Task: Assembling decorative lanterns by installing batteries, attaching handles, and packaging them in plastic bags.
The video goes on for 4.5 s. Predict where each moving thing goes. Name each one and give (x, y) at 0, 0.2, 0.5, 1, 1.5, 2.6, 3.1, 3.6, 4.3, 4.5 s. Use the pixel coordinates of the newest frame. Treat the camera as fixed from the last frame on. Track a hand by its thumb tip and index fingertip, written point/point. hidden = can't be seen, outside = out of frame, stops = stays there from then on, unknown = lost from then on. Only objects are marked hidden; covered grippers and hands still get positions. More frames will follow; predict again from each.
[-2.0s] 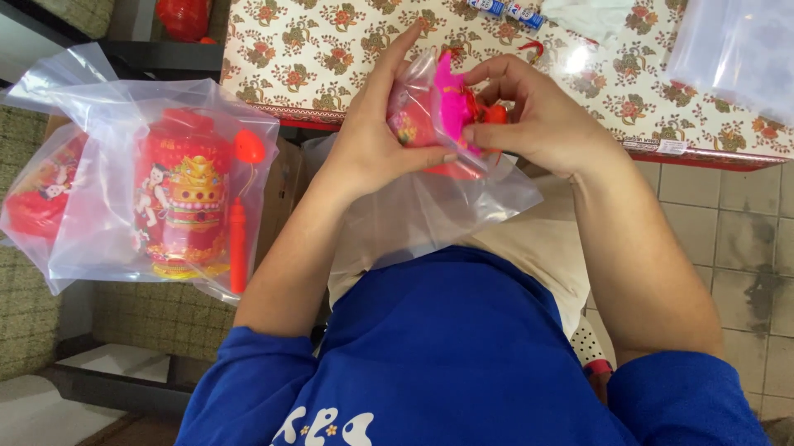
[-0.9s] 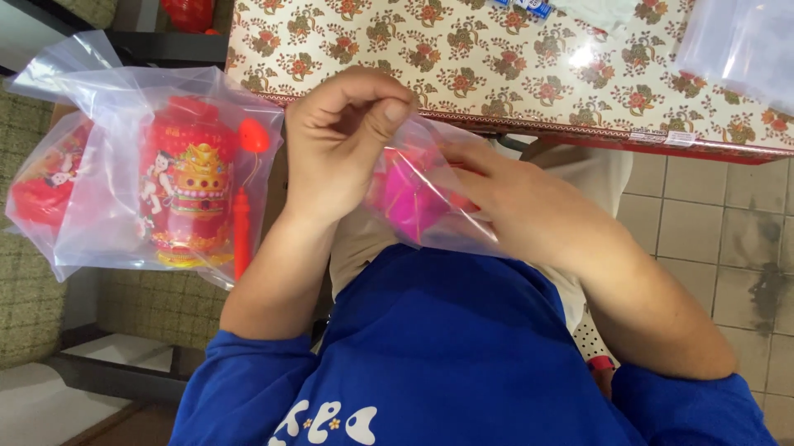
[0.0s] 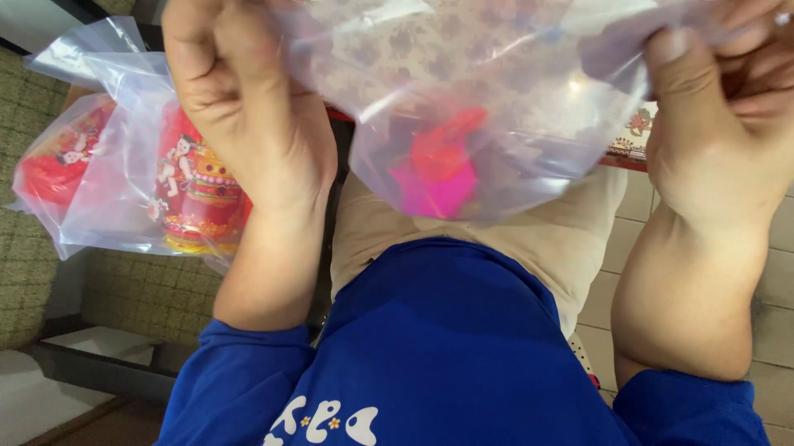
small red lantern with pink canopy: (437, 173) (496, 187) (520, 178) (546, 186) (523, 191) (503, 182) (508, 195) (498, 202) (496, 226) (494, 231)
clear plastic bag: (465, 105) (494, 123) (557, 145) (616, 161) (603, 165) (537, 139) (529, 165) (513, 168) (511, 191) (511, 199)
left hand: (257, 44)/outside (323, 158)/(310, 26) (444, 145)/(446, 125) (528, 167)/(526, 130) (540, 179)/(533, 147) (400, 77)/(393, 41) (442, 143)/(447, 136) (429, 162)/(434, 156) (434, 179)/(449, 176) (439, 210)/(447, 192)
right hand: (673, 33)/(699, 55) (706, 7)/(706, 47) (715, 62)/(767, 18) (750, 96)/(759, 62) (714, 98)/(784, 59) (660, 149)/(637, 185) (645, 168)/(620, 180) (582, 200)/(578, 188) (607, 218)/(586, 188) (591, 221)/(580, 205)

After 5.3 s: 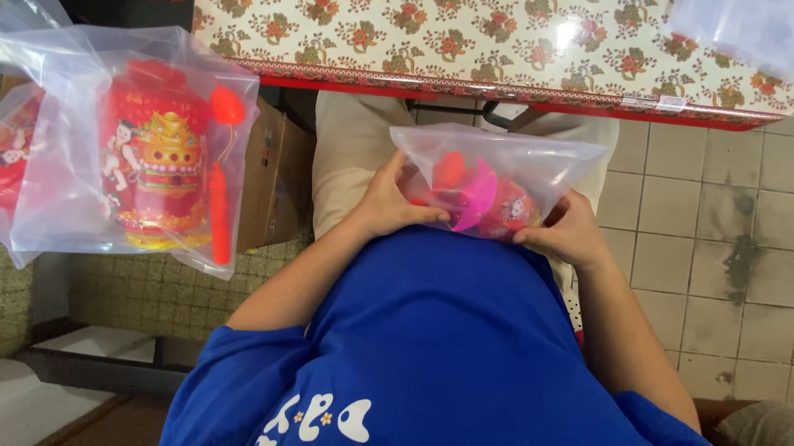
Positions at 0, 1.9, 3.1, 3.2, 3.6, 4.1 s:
small red lantern with pink canopy: (478, 201) (92, 124) (107, 156) (103, 154) (71, 183) (71, 183)
clear plastic bag: (490, 176) (103, 153) (104, 175) (101, 172) (71, 166) (71, 166)
left hand: (447, 221)/(429, 151) outside (52, 173)/outside (50, 167)/outside (135, 55)/outside outside
right hand: (512, 242)/(523, 188) outside (103, 177)/(51, 106) (112, 171)/(55, 98) (399, 2)/outside outside

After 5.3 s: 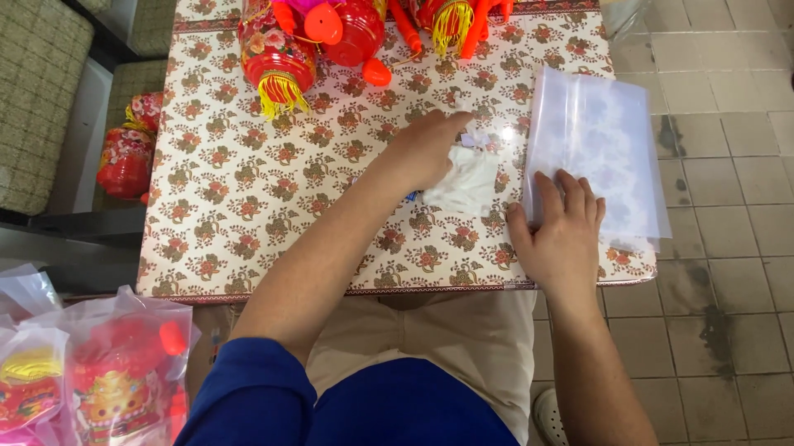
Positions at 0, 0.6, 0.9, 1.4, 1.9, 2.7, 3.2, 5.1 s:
white cloth: (465, 180) (451, 125) (448, 134) (443, 145) (488, 136) stops
large red lantern with yellow tassel: (444, 12) (444, 12) (444, 12) (444, 12) (444, 12) outside outside hidden
left hand: (443, 162)/(468, 116) (431, 129)/(451, 81) (404, 139)/(415, 68) (389, 143)/(400, 62) (385, 121)/(406, 86) (378, 113)/(393, 77) (377, 122)/(379, 74) (318, 287)/(337, 276)
right hand: (513, 207)/(539, 177) (513, 210)/(536, 178) (512, 200)/(533, 168) (430, 148)/(437, 93) (454, 25)/outside outside outside unknown

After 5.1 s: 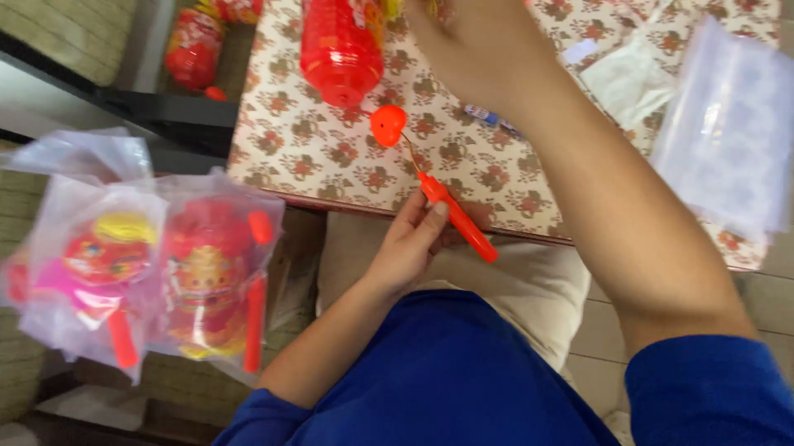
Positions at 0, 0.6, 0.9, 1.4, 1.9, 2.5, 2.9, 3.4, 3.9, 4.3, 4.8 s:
orange handle cap with heart ornament: (390, 126) (413, 122) (407, 122) (404, 123) (404, 122) (402, 124) (402, 123) (401, 121) (405, 119) stops
orange handle tube: (464, 224) (515, 194) (519, 189) (516, 183) (522, 185) (516, 184) (515, 184) (528, 168) (589, 132) (603, 138) (603, 128)
left hand: (442, 204)/(457, 198) (474, 166)/(496, 153) (467, 163)/(486, 155) (464, 161)/(483, 155) (463, 164)/(483, 155) (462, 164)/(482, 154) (463, 164)/(483, 155) (470, 151)/(483, 150) (507, 142)/(494, 146) (525, 136)/(548, 110) (550, 111)/(510, 113)

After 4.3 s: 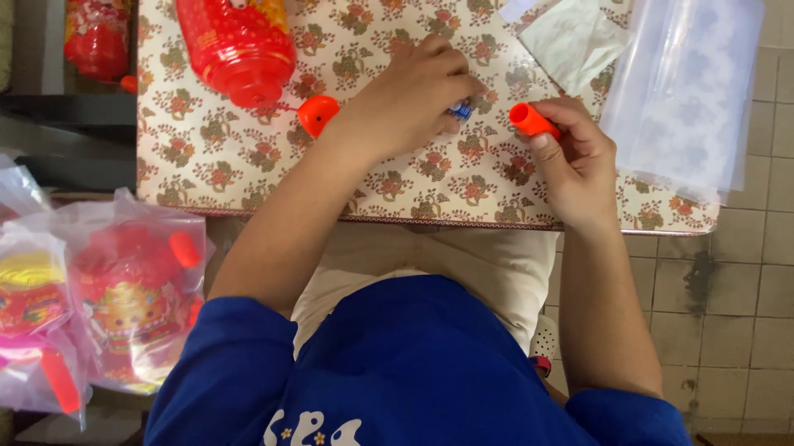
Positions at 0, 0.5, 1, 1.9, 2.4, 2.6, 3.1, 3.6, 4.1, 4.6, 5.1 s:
orange handle tube: (535, 121) (536, 109) (539, 107) (524, 118) (517, 120) (519, 119) (520, 142) (516, 114) (507, 130) (508, 122) (509, 114)
blue and white battery: (459, 109) (459, 109) (455, 107) (484, 84) (500, 112) hidden hidden hidden hidden hidden hidden
blue and white battery: hidden hidden hidden hidden hidden (412, 89) (466, 105) (468, 96) (468, 104) (487, 109) (490, 98)
left hand: (456, 121)/(478, 89) (478, 93)/(436, 97) (462, 126)/(482, 85) (486, 92)/(494, 83) (490, 112)/(507, 79) (428, 100)/(440, 67) (469, 106)/(480, 93) (476, 103)/(481, 92) (481, 114)/(486, 98) (488, 109)/(491, 96) (480, 109)/(493, 86)
right hand: (538, 131)/(532, 108) (543, 123)/(536, 101) (545, 122)/(541, 99) (527, 127)/(523, 107) (523, 130)/(515, 109) (527, 130)/(520, 110) (523, 140)/(521, 125) (526, 131)/(519, 105) (509, 139)/(504, 111) (522, 135)/(508, 111) (529, 131)/(511, 110)

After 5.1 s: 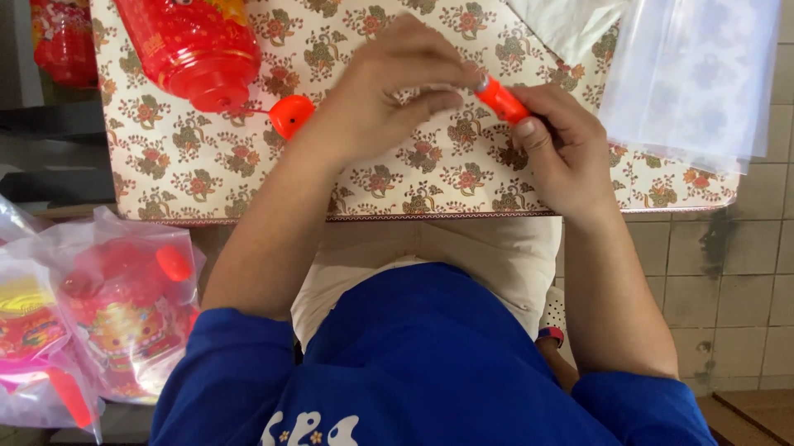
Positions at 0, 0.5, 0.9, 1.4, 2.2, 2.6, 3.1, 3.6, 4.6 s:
orange handle cap with heart ornament: (292, 116) (298, 105) (315, 101) (323, 99) (324, 101) (324, 102) (321, 99) (321, 97) (330, 106)
orange handle tube: (501, 100) (489, 120) (480, 125) (476, 133) (474, 138) (466, 145) (484, 148) stops
blue and white battery: (480, 83) (464, 109) (450, 118) hidden hidden hidden hidden hidden hidden
left hand: (467, 100)/(479, 73) (406, 137)/(406, 119) (433, 139)/(438, 106) (440, 142)/(439, 116) (437, 141)/(433, 126) (431, 144)/(432, 136) (433, 142)/(427, 138) (431, 138)/(425, 138) (437, 142)/(428, 141)
right hand: (523, 120)/(503, 95) (509, 129)/(491, 104) (495, 135)/(481, 112) (483, 146)/(472, 122) (479, 149)/(467, 126) (484, 152)/(467, 126) (460, 171)/(469, 135) (475, 154)/(474, 132) (467, 159)/(475, 135)

